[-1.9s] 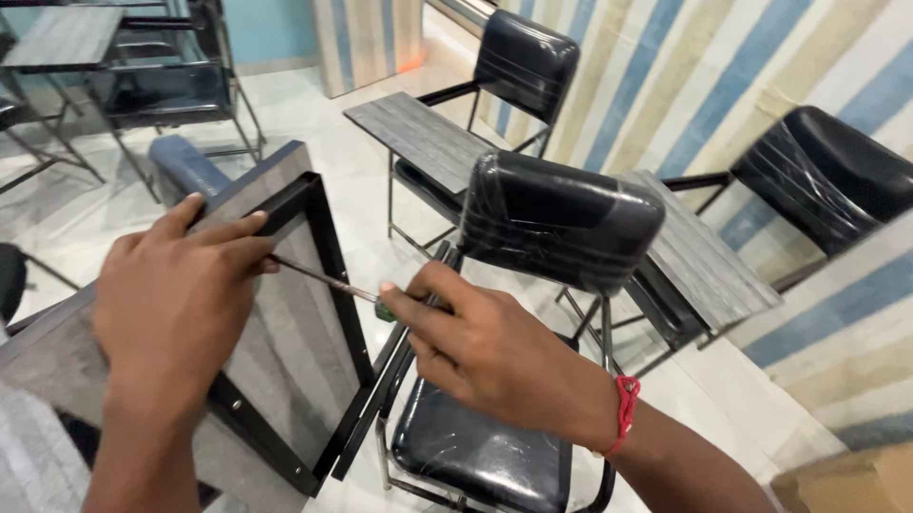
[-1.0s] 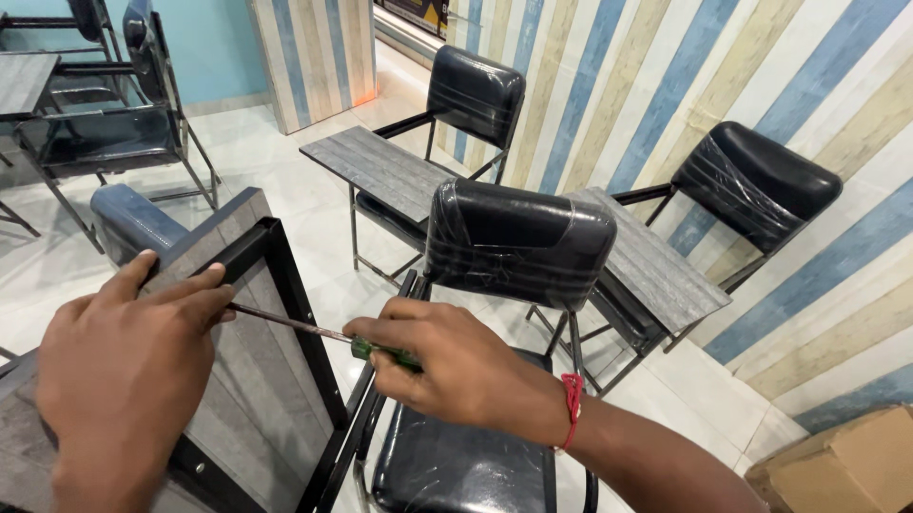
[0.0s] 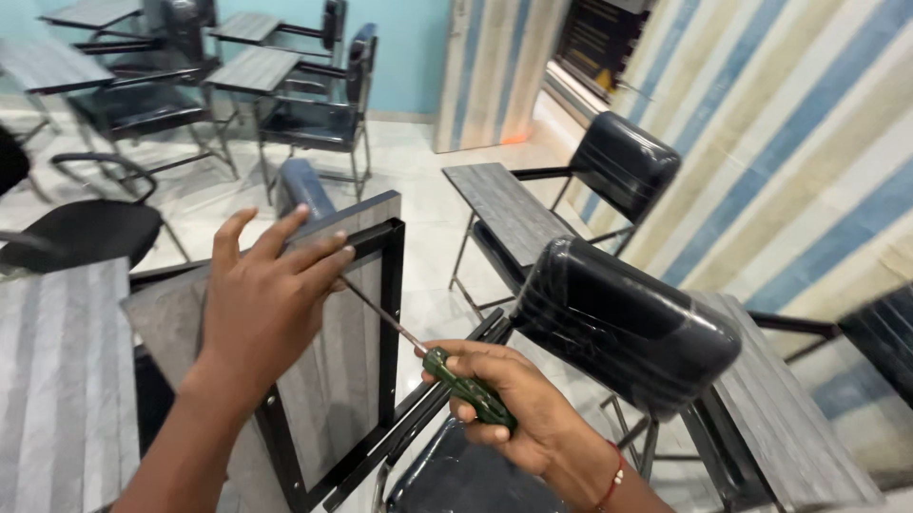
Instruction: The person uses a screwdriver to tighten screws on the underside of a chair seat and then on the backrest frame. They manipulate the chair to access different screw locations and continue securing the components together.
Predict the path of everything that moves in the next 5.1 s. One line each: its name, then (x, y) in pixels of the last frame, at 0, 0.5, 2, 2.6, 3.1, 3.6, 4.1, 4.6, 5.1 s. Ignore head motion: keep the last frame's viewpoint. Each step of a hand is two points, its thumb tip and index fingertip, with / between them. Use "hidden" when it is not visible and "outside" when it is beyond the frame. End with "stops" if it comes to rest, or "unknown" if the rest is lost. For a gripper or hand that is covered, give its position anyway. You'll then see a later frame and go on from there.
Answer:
green-handled screwdriver: (425, 355) (424, 333) (397, 323) (369, 334) (367, 327) (365, 315) (374, 323) (369, 340) (366, 335)
left hand: (338, 277)/(347, 253) (343, 263)/(358, 286) (308, 250)/(330, 246) (286, 260)/(287, 246) (290, 256)/(296, 240) (290, 242)/(298, 235) (284, 250)/(291, 243) (287, 256)/(300, 240) (284, 261)/(292, 245)
right hand: (454, 364)/(425, 353) (443, 343)/(418, 344) (420, 342)/(400, 320) (401, 348)/(380, 332) (385, 352)/(384, 324) (389, 362)/(377, 315) (400, 352)/(394, 317) (393, 352)/(374, 372) (393, 351)/(377, 337)

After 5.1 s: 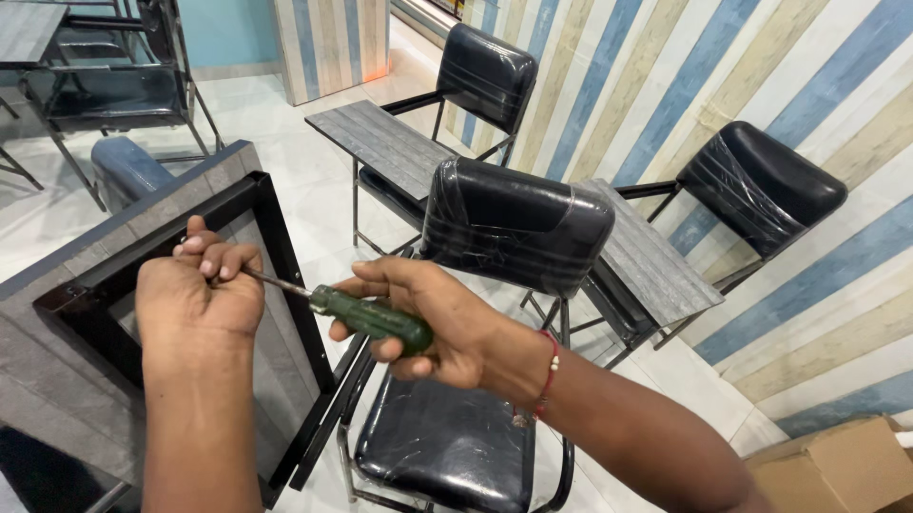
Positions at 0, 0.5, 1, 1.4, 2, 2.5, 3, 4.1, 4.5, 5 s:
green-handled screwdriver: (314, 296) (325, 296) (325, 287) (322, 283) (306, 299) (301, 278) (297, 282) (270, 277) (300, 299) (305, 282)
left hand: (190, 246)/(194, 226) (205, 241)/(203, 228) (264, 255)/(246, 274) (207, 247)/(245, 219) (124, 280)/(189, 241) (151, 259)/(191, 234) (151, 249)/(188, 215) (181, 222)/(195, 209) (173, 246)/(184, 229) (187, 236)/(192, 225)
right hand: (348, 304)/(325, 296) (345, 322)/(325, 277) (370, 283)/(347, 292) (364, 281)/(341, 291) (337, 311)/(321, 271) (344, 313)/(319, 272) (337, 295)/(312, 287) (316, 327)/(293, 280) (344, 303)/(325, 321) (350, 274)/(332, 294)

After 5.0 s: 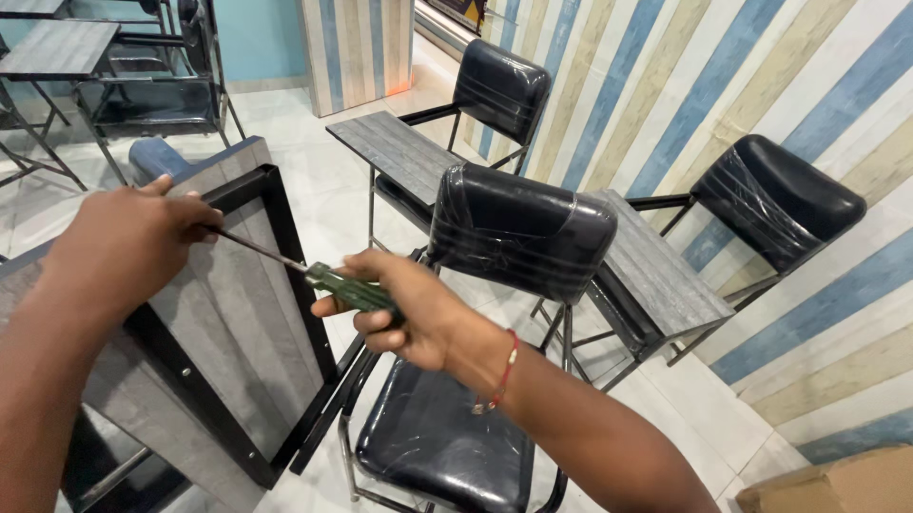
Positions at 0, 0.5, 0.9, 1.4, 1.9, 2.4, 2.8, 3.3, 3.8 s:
left hand: (200, 230)/(205, 220) (197, 231)/(224, 213) (217, 255)/(219, 238) (221, 208)/(236, 210) (206, 210)/(221, 213) (195, 213)/(213, 207) (193, 211)/(213, 203) (196, 213)/(219, 207) (202, 217)/(219, 206)
right hand: (348, 263)/(331, 281) (326, 310)/(308, 266) (348, 283)/(330, 283) (347, 298)/(322, 287) (342, 294)/(327, 269) (341, 265)/(315, 282) (326, 306)/(302, 257) (331, 277)/(302, 258) (334, 275)/(302, 288)

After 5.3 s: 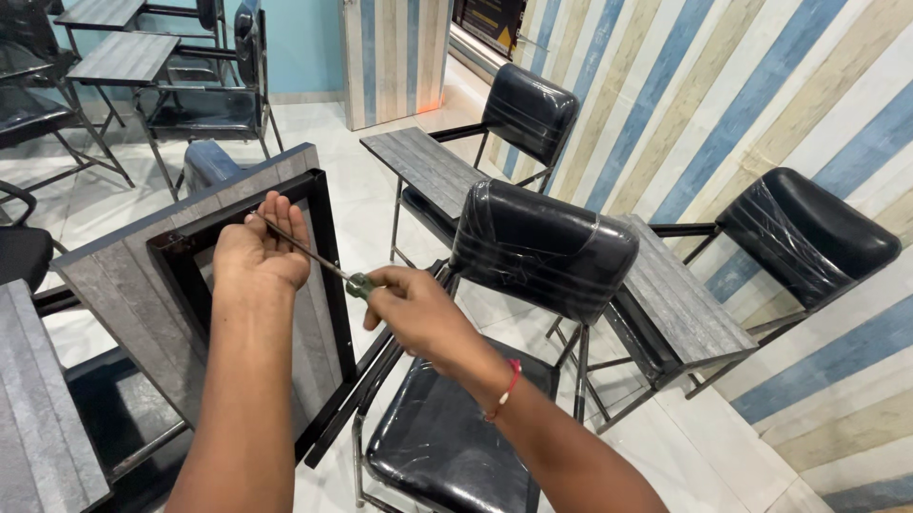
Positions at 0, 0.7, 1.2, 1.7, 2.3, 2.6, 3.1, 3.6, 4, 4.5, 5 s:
green-handled screwdriver: (345, 276) (329, 280) (332, 273) (341, 278) (345, 266) (336, 265) (334, 274) (317, 271) (324, 274) (319, 275) (324, 309)
left hand: (252, 221)/(269, 198) (255, 227)/(259, 204) (231, 212)/(246, 210) (241, 220)/(243, 216) (248, 220)/(253, 208) (249, 220)/(253, 204) (238, 222)/(243, 207) (240, 213)/(248, 198) (231, 214)/(244, 201) (233, 219)/(236, 207) (244, 239)/(270, 239)
right hand: (369, 293)/(356, 289) (358, 284)/(347, 309) (360, 308)/(359, 279) (386, 289)/(362, 304) (408, 255)/(378, 275) (375, 299)/(340, 254) (373, 285)/(341, 273) (353, 312)/(322, 266) (360, 285)/(332, 269) (370, 273)/(329, 287) (350, 339)/(342, 301)

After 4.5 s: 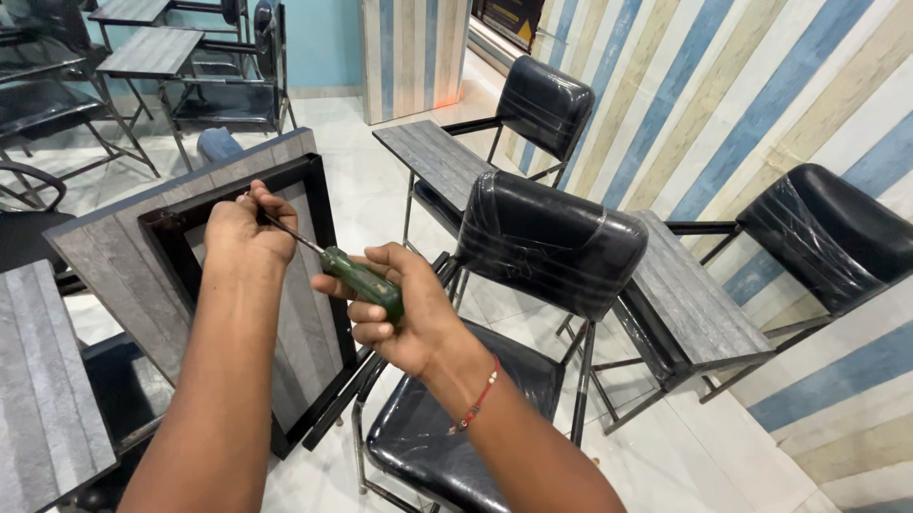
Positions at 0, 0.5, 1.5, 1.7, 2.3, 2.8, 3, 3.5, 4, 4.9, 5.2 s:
green-handled screwdriver: (322, 254) (327, 287) (305, 371) (278, 359) (276, 362) (284, 374) (276, 368) (280, 365) (274, 361) (277, 346) (283, 346)
left hand: (247, 201)/(250, 190) (255, 220)/(280, 221) (196, 275)/(106, 287) (198, 266)/(122, 283) (223, 321)/(239, 329) (235, 294)/(255, 303) (232, 290)/(249, 296) (230, 290)/(250, 291) (226, 285)/(239, 293) (224, 290)/(234, 291) (219, 290)/(232, 289)
right hand: (372, 254)/(332, 266) (350, 317)/(344, 281) (326, 396)/(315, 374) (289, 387)/(289, 360) (275, 390)/(283, 365) (289, 405)/(297, 377) (282, 399)/(294, 365) (290, 400)/(291, 365) (281, 395)/(282, 361) (290, 365)/(286, 333) (310, 346)/(291, 351)

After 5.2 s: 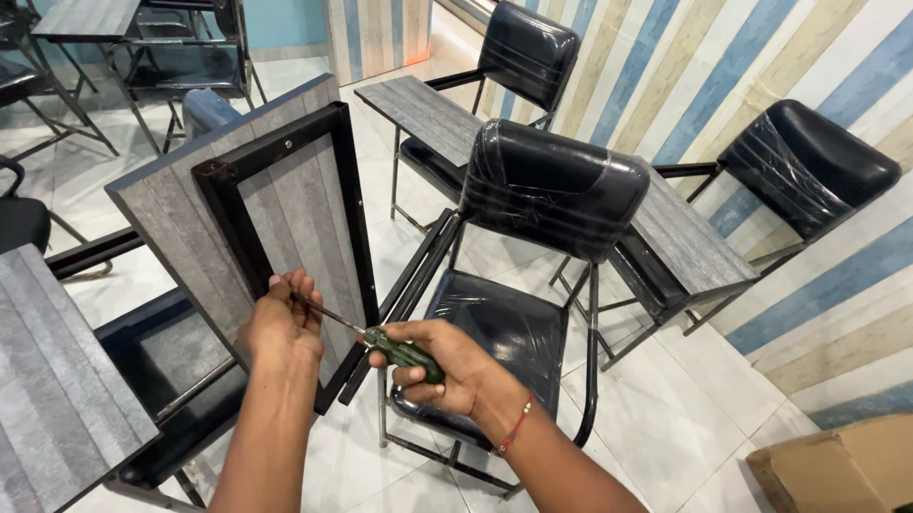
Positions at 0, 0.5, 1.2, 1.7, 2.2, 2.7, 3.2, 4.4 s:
left hand: (277, 279)/(289, 278) (262, 290)/(285, 282) (267, 294)/(293, 278) (269, 291)/(290, 281) (267, 299)/(284, 277) (269, 301)/(284, 282) (282, 289)/(298, 278) (270, 294)/(290, 274)
right hand: (391, 330)/(370, 337) (379, 364)/(356, 326) (387, 373)/(365, 338) (370, 362)/(358, 342) (377, 340)/(361, 348) (378, 369)/(365, 334) (393, 363)/(377, 337) (384, 352)/(361, 351)

